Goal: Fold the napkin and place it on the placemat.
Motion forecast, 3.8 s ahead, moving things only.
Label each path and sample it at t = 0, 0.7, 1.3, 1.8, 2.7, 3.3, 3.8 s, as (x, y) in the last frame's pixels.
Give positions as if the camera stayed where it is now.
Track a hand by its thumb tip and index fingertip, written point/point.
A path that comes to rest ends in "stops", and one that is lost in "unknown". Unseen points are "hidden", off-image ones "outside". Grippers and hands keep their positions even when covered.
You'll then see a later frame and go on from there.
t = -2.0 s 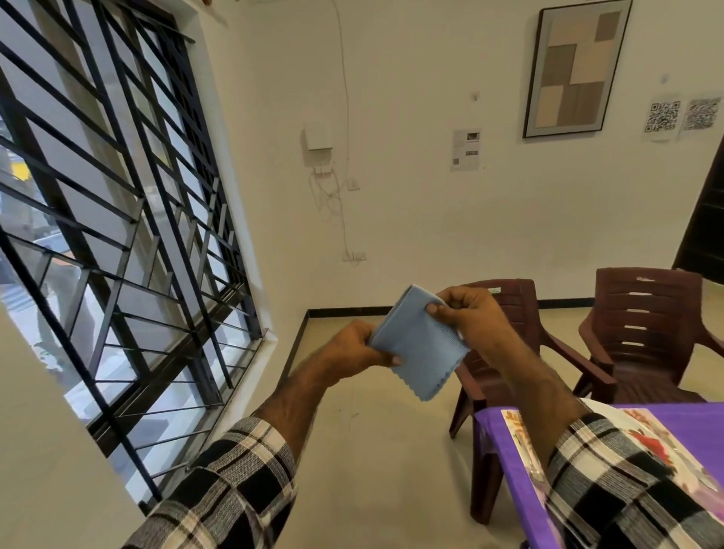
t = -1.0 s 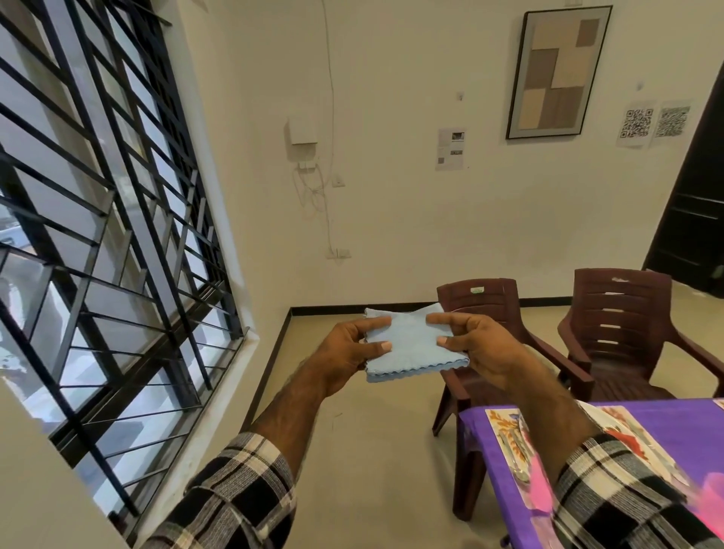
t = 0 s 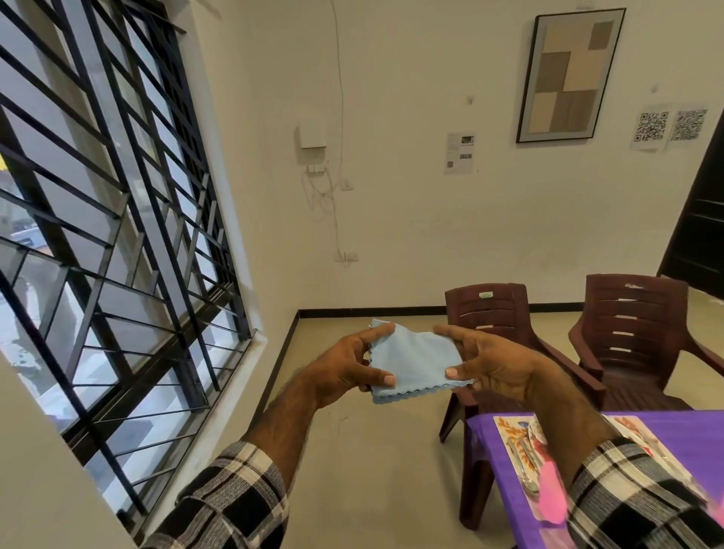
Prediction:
light blue napkin: (414, 362) (413, 346) (416, 362) (431, 374) (460, 349) (536, 365) (679, 408)
left hand: (394, 382)/(392, 328) (406, 370)/(395, 351) (391, 369)/(398, 334) (418, 359)/(427, 342) (452, 352)/(454, 350) (521, 369)/(534, 365) (647, 409)/(682, 401)
right hand: (448, 381)/(431, 339) (421, 333)/(414, 310) (432, 345)/(443, 328) (442, 354)/(444, 361) (475, 357)/(477, 351) (545, 386)/(565, 380) (681, 434)/outside

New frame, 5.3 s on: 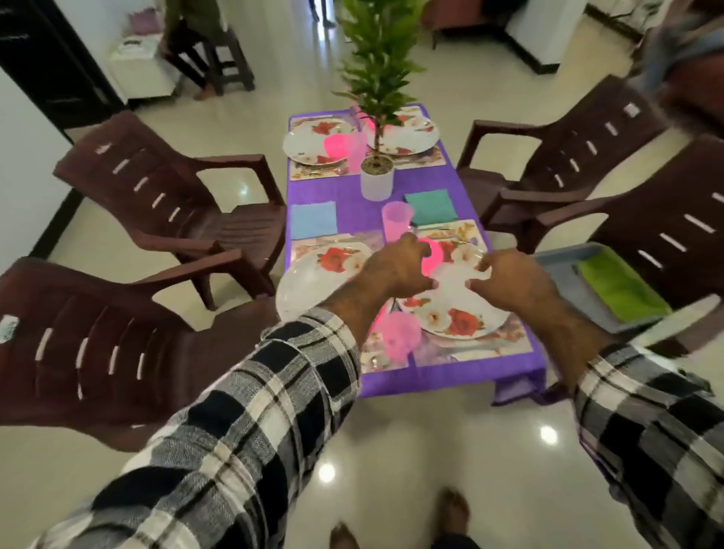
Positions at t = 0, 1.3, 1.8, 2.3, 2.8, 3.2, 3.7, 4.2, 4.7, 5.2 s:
lime green napkin: (621, 285) (621, 285) (615, 276) (610, 279) (625, 269) (648, 259) (652, 248) (709, 291) outside outside
pink napkin: hidden (588, 294) (588, 294) (596, 292) (610, 278) (616, 279) (688, 256) hidden hidden hidden
left hand: (438, 286)/(427, 252) (614, 296)/(609, 295) (594, 297)/(593, 300) (601, 292)/(604, 295) (608, 285)/(610, 279) (617, 287)/(603, 288) (661, 254)/(639, 250) (707, 308)/(672, 307) outside unknown
right hand: (467, 286)/(482, 275) (669, 292)/(668, 295) (612, 294)/(612, 293) (608, 291)/(604, 292) (630, 282)/(629, 276) (650, 262)/(644, 257) (643, 237)/(642, 231) (672, 282)/(680, 276) outside outside

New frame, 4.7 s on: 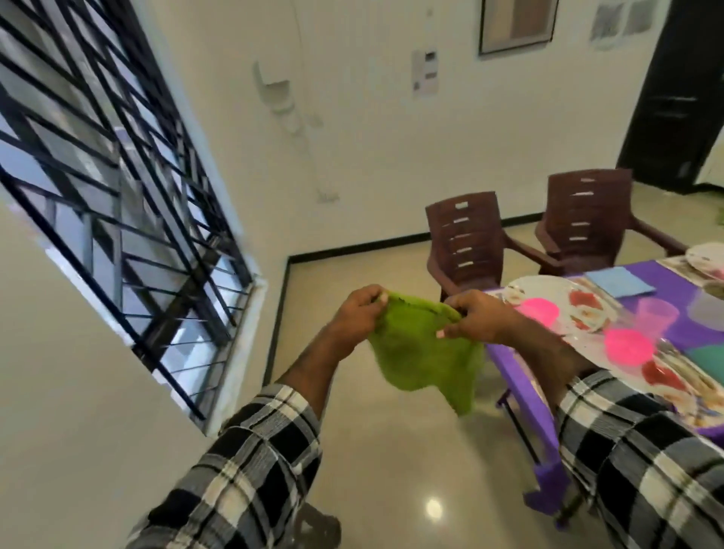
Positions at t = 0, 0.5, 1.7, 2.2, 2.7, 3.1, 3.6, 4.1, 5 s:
lime green napkin: (424, 345) (380, 247) (408, 152) (421, 132) (388, 152) (367, 169) (373, 147) (366, 130) (424, 164)
left hand: (390, 298)/(387, 309) (323, 188)/(320, 212) (381, 89)/(391, 98) (368, 65)/(383, 77) (328, 110)/(337, 119) (315, 133)/(310, 140) (314, 134)/(309, 124) (297, 109)/(302, 127) (415, 122)/(412, 123)
right hand: (439, 338)/(447, 329) (413, 201)/(418, 205) (414, 92)/(415, 105) (469, 99)/(433, 113) (455, 137)/(413, 147) (407, 149)/(413, 139) (416, 114)/(415, 109) (417, 89)/(414, 89) (417, 87)/(413, 86)

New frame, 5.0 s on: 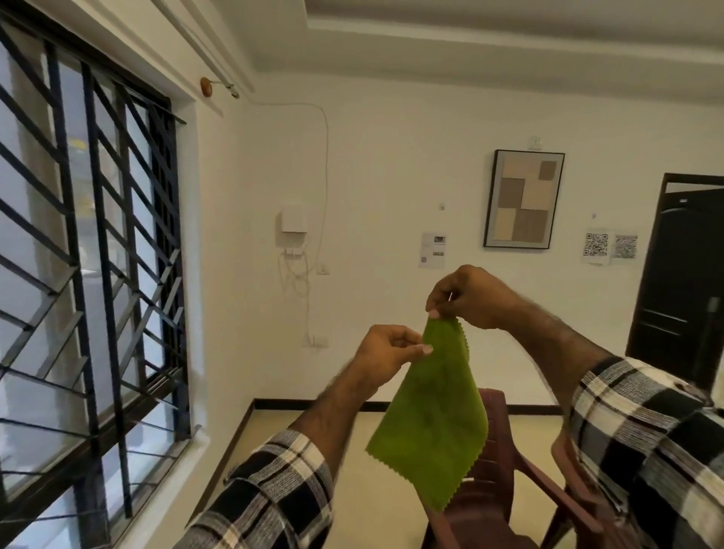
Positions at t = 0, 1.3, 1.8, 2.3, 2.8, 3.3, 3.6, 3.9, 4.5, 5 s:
lime green napkin: (436, 417) (370, 355) (350, 334) (347, 353) (352, 351) (354, 314) (357, 354) (354, 369) (356, 355) (361, 367)
left hand: (427, 350)/(422, 348) (383, 263)/(378, 266) (291, 267)/(288, 275) (286, 320)/(282, 324) (313, 278)/(304, 282) (273, 272)/(272, 275) (280, 305)/(276, 310) (319, 309)/(315, 316) (349, 307)/(351, 312) (356, 310)/(357, 317)
right hand: (435, 311)/(430, 310) (385, 306)/(375, 312) (430, 336)/(420, 334) (430, 339)/(423, 337) (411, 302)/(409, 304) (429, 303)/(427, 301) (420, 328)/(427, 333) (393, 335)/(395, 340) (373, 320)/(370, 317) (361, 325)/(374, 322)

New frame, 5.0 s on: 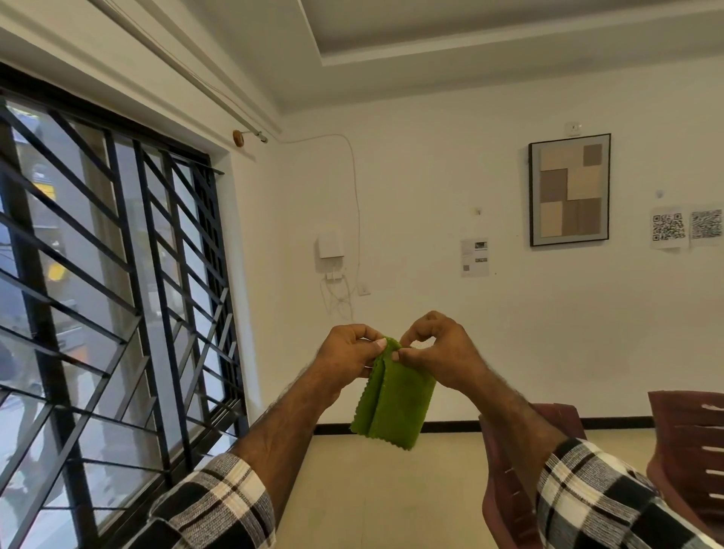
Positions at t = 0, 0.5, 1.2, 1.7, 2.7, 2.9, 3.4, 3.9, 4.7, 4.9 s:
lime green napkin: (395, 398) (371, 388) (405, 398) (397, 391) (438, 389) (429, 372) (402, 348) (405, 355) (393, 369) (399, 370)
left hand: (384, 338)/(386, 345) (362, 332)/(361, 334) (382, 347)/(375, 335) (386, 348)/(381, 357) (425, 386)/(416, 374) (397, 351)/(391, 344) (388, 364)/(386, 351) (394, 367)/(395, 332) (375, 369)/(333, 330) (369, 360)/(372, 328)
right hand: (391, 353)/(403, 349) (422, 367)/(424, 371) (400, 342)/(403, 317) (419, 355)/(418, 352) (450, 357)/(453, 353) (454, 349)/(464, 334) (427, 340)/(421, 313) (428, 359)/(420, 310) (424, 359)/(410, 326) (433, 374)/(419, 345)

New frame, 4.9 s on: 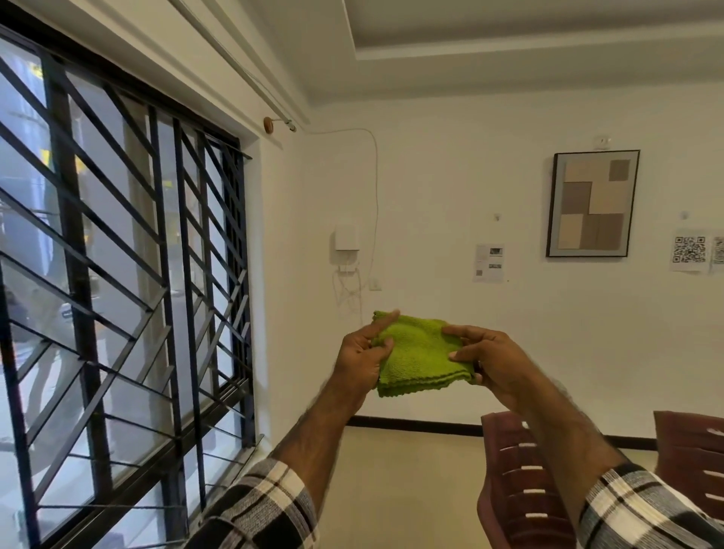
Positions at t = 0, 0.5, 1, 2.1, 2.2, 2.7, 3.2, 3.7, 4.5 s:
lime green napkin: (421, 354) (433, 356) (438, 398) (430, 475) (433, 467) (436, 408) (445, 378) (444, 367) (437, 365)
left hand: (393, 343)/(398, 312) (415, 354)/(417, 329) (428, 406)/(413, 361) (408, 444)/(406, 438) (403, 436)/(401, 432) (417, 374)/(416, 370) (435, 341)/(425, 350) (441, 325)/(439, 333) (438, 303)/(433, 323)
right hand: (453, 361)/(441, 333) (461, 350)/(456, 328) (455, 394)/(459, 354) (455, 444)/(447, 444) (460, 428)/(452, 436) (458, 376)/(456, 369) (456, 324)/(452, 321) (459, 324)/(457, 328) (463, 356)/(464, 353)

